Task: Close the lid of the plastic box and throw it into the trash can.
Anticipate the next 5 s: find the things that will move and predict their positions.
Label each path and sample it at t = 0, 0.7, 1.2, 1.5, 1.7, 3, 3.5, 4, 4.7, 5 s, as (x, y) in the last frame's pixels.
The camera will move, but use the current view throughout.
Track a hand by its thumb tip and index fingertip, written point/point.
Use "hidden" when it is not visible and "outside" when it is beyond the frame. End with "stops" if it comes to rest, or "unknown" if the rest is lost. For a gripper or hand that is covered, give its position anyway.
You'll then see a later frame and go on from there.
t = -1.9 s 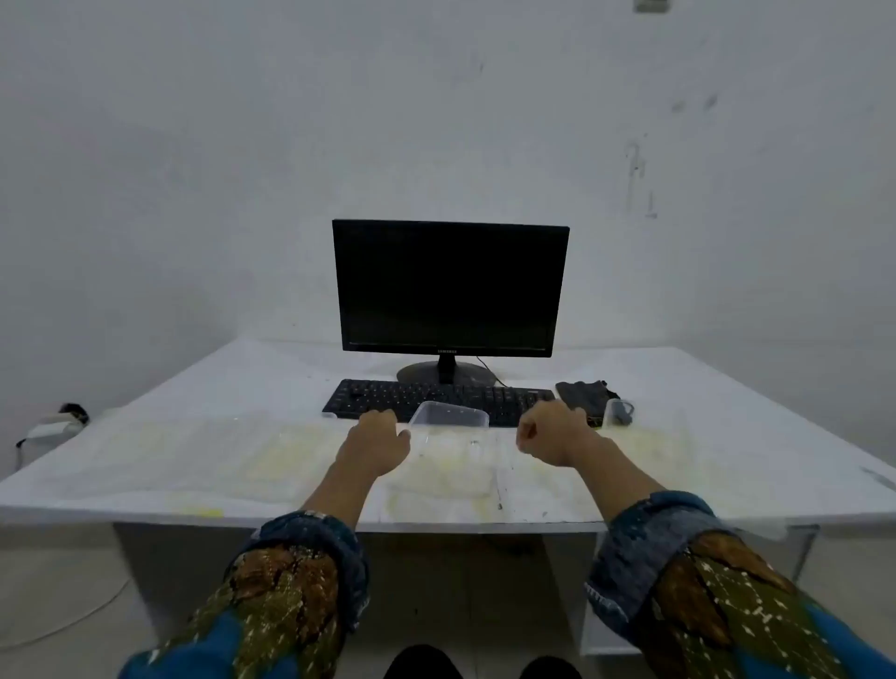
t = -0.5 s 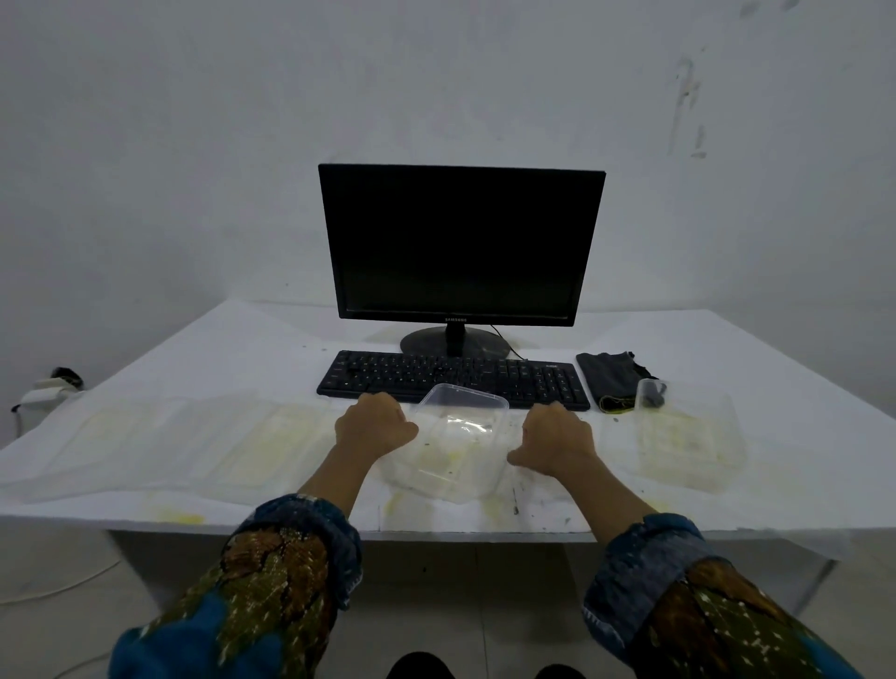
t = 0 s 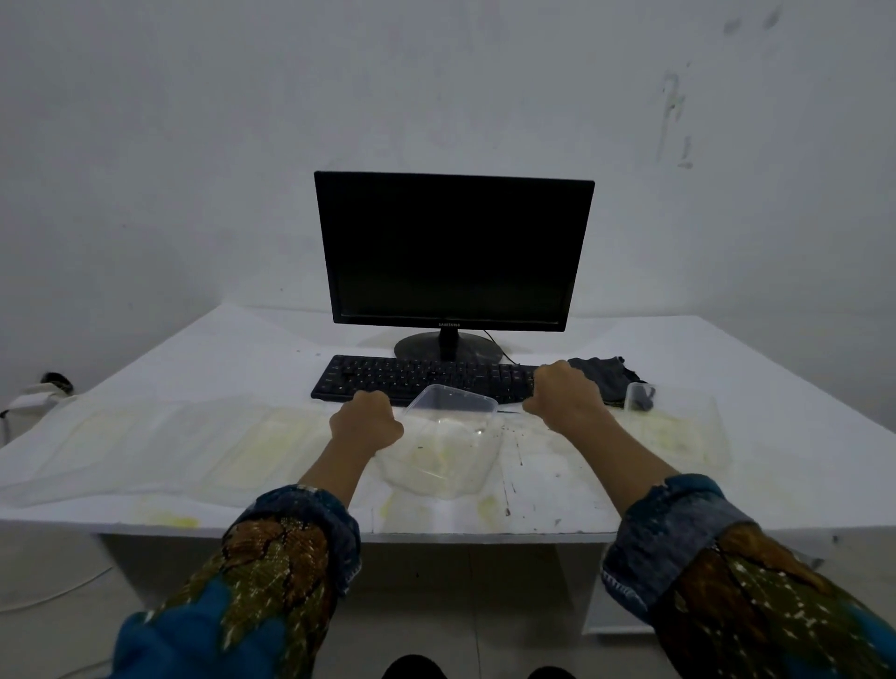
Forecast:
clear plastic box: (442, 442) (463, 436) (465, 440) (474, 443) stops
clear plastic lid: (543, 437) (536, 358) (523, 409) (506, 421) (490, 427) (481, 430) (480, 422) (475, 433) stops
left hand: (386, 426)/(383, 434) (403, 428)/(396, 427) (402, 414)/(408, 401) (422, 407)/(423, 397) (425, 404)/(427, 397) (437, 409)/(433, 411) (441, 406)/(435, 410) (431, 413)/(432, 405) (432, 409)/(443, 391) (437, 404)/(441, 391)
right hand: (530, 395)/(542, 385) (597, 342)/(580, 333) (547, 389)/(546, 398) (540, 388)/(527, 390) (526, 395)/(513, 401) (531, 413)/(513, 401) (534, 411)/(518, 392) (529, 415)/(514, 403) (527, 408)/(511, 400) (507, 403)/(501, 397)

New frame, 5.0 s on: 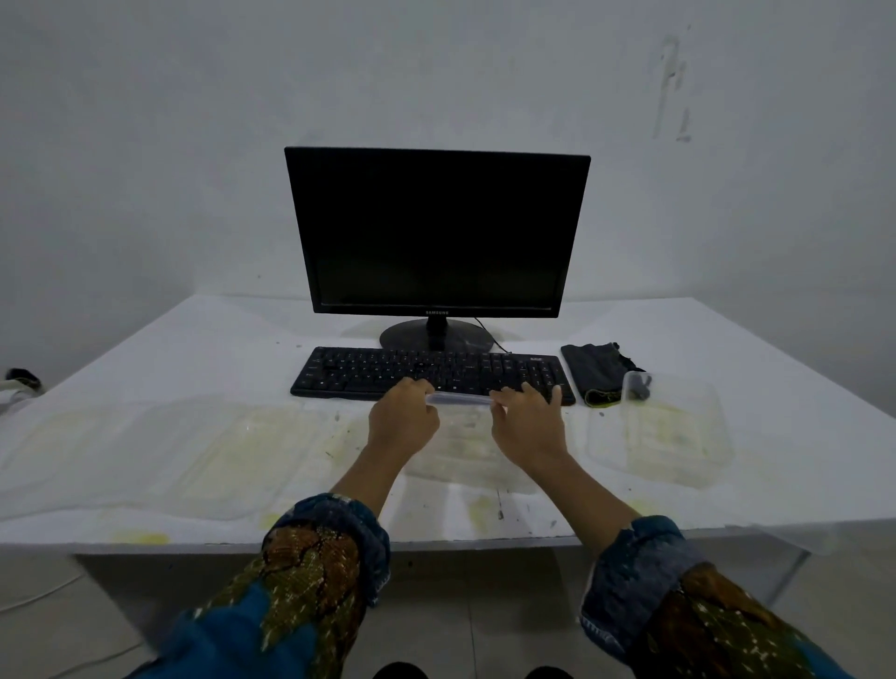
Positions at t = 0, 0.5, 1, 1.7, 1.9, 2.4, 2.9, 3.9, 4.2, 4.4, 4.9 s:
clear plastic box: (469, 445) (476, 446) (474, 445) (474, 444) (476, 445) (479, 444) (485, 442) (460, 422) (458, 423) (453, 424) (400, 438)
clear plastic lid: (468, 428) (476, 431) (474, 430) (473, 429) (475, 430) (478, 429) (485, 427) (459, 408) (458, 410) (453, 412) (400, 426)
left hand: (426, 401)/(430, 386) (460, 402)/(454, 382) (460, 398)/(452, 382) (454, 398)/(449, 381) (451, 402)/(439, 380) (441, 390)/(442, 384) (429, 392)/(408, 384) (385, 364)/(407, 407) (394, 359)/(412, 412) (386, 363)/(405, 415) (315, 384)/(345, 441)
right hand: (500, 398)/(494, 392) (494, 405)/(492, 394) (485, 402)/(491, 394) (510, 389)/(509, 407) (514, 391)/(511, 400) (519, 380)/(512, 411) (547, 394)/(542, 403) (540, 361)/(500, 413) (526, 363)/(499, 416) (522, 362)/(496, 416) (472, 374)/(448, 430)

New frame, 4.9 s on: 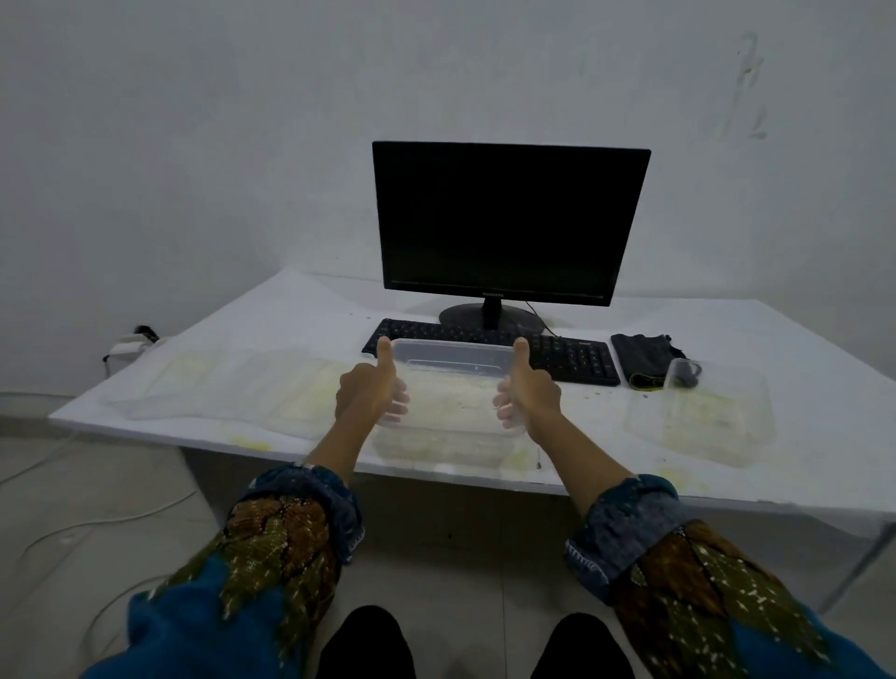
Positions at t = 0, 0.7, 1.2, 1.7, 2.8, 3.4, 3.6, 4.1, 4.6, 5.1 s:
clear plastic box: (452, 391) (321, 445) (259, 523) (234, 565) (238, 623) (232, 631) (238, 629) (223, 667) outside outside
clear plastic lid: (452, 381) (319, 436) (257, 518) (232, 560) (234, 621) (227, 630) (234, 628) (215, 665) outside outside
trash can with black liner: hidden (230, 665) (230, 665) (230, 665) (230, 665) (213, 661) (213, 660) (203, 678) outside (177, 674)
left hand: (385, 338)/(405, 390) (230, 386)/(261, 441) (170, 451)/(206, 516) (142, 529)/(178, 572) outside outside outside outside outside outside
right hand: (519, 339)/(494, 389) (401, 377)/(380, 436) (339, 435)/(333, 492) (297, 468)/(301, 519) (273, 557)/(303, 586) (249, 588)/(286, 607) (249, 597)/(284, 614) (222, 644)/(255, 651) (222, 659)/(250, 656) (218, 623)/(243, 594)

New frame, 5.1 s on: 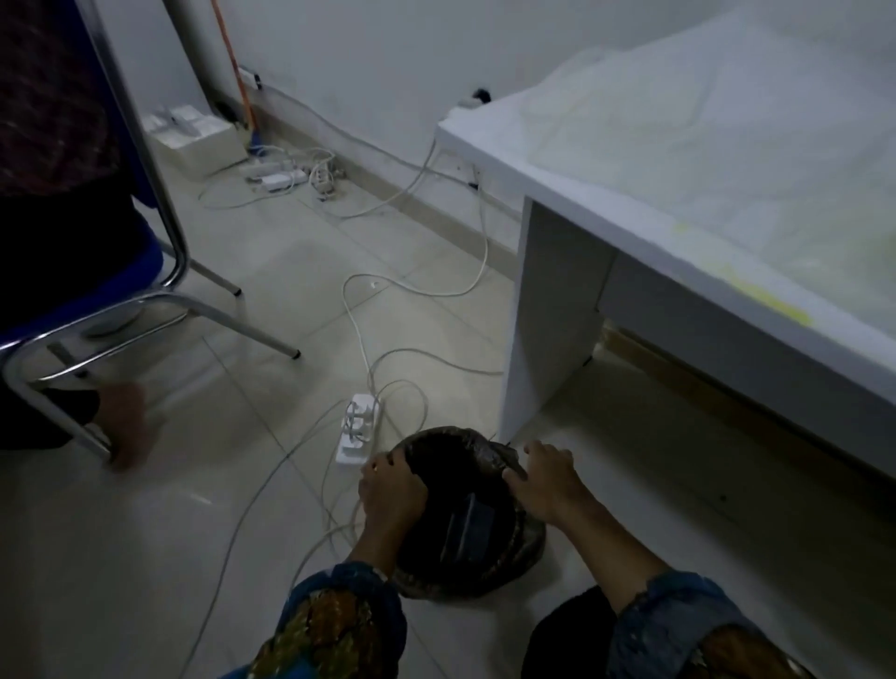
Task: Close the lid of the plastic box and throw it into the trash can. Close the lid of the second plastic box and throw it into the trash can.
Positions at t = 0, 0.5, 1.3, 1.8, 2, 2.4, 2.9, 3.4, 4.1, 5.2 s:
clear plastic box with yellowish tint: (861, 252) (861, 252) (861, 252) (861, 252) (861, 252) (861, 252) (861, 252) (861, 252) outside outside
left hand: (411, 475)/(396, 452) (465, 465)/(450, 393) (589, 259)/(530, 168) outside/(860, 225) outside outside outside outside outside outside
right hand: (504, 462)/(528, 443) (549, 453)/(553, 402) (722, 386)/(696, 326) outside outside outside outside outside outside outside

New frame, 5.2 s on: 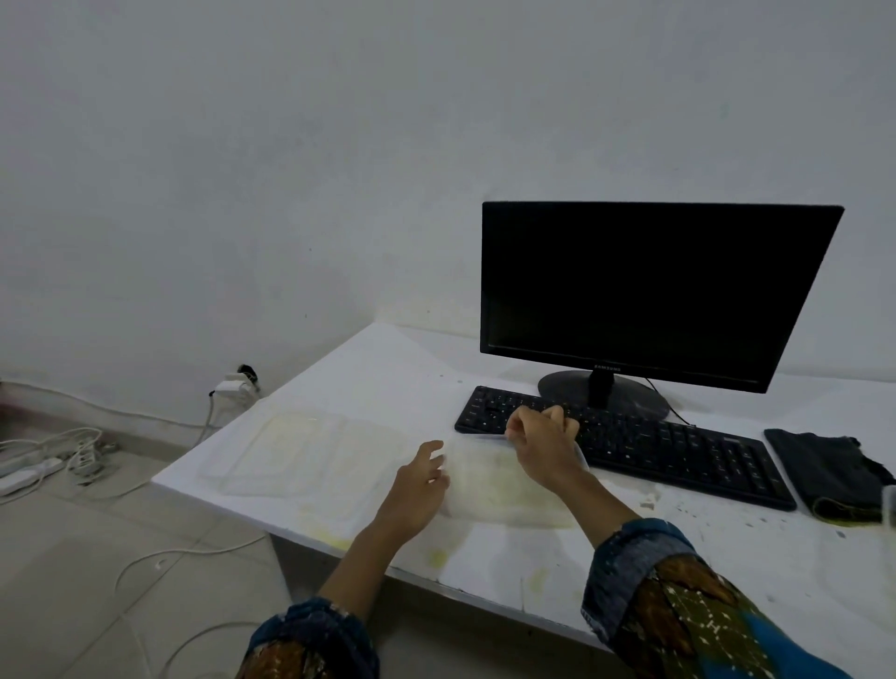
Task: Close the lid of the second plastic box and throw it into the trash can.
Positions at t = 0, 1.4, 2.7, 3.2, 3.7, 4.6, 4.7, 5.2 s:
clear plastic box with yellowish tint: (504, 486) (507, 480) (517, 483) (518, 483) (517, 484) (525, 484) (523, 485) (514, 489)
left hand: (444, 471)/(444, 439) (453, 457)/(440, 437) (494, 448)/(484, 419) (511, 453)/(488, 424) (491, 446)/(479, 422) (476, 441)/(446, 425) (466, 443)/(442, 438) (437, 451)/(439, 436)
right hand: (513, 425)/(511, 429) (564, 441)/(578, 445) (530, 437)/(542, 409) (521, 451)/(539, 427) (532, 441)/(542, 426) (583, 450)/(589, 457) (586, 458)/(584, 466) (589, 450)/(580, 471)

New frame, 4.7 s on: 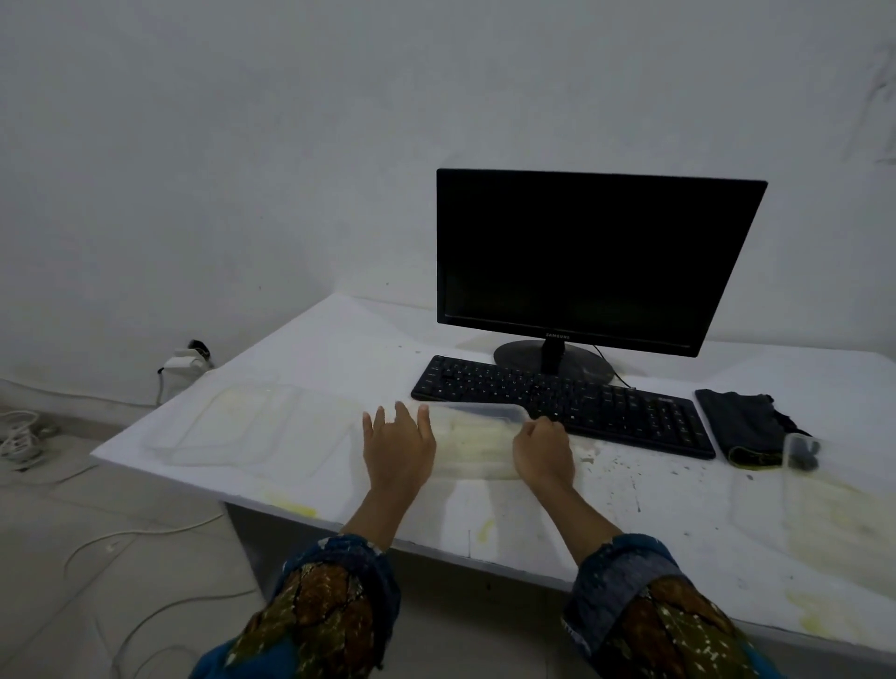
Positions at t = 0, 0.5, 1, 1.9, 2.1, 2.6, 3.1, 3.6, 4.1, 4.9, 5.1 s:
clear plastic box with yellowish tint: (473, 445) (464, 448) (434, 467) (300, 547) (262, 579) (203, 668) outside outside outside outside outside
clear plastic lid: (473, 431) (464, 432) (433, 450) (298, 531) (261, 566) (202, 657) outside outside outside outside outside
left hand: (420, 408)/(397, 405) (391, 416)/(393, 402) (353, 423)/(352, 408) (185, 510)/(190, 516) (140, 545)/(145, 549) (75, 648)/(83, 641) outside/(99, 666) outside outside outside outside
right hand: (533, 419)/(533, 427) (536, 411)/(528, 432) (516, 421)/(510, 447) (387, 486)/(388, 518) (355, 513)/(359, 543) (298, 584)/(305, 597) (298, 618)/(293, 628) (287, 645)/(285, 657) (278, 675)/outside outside outside

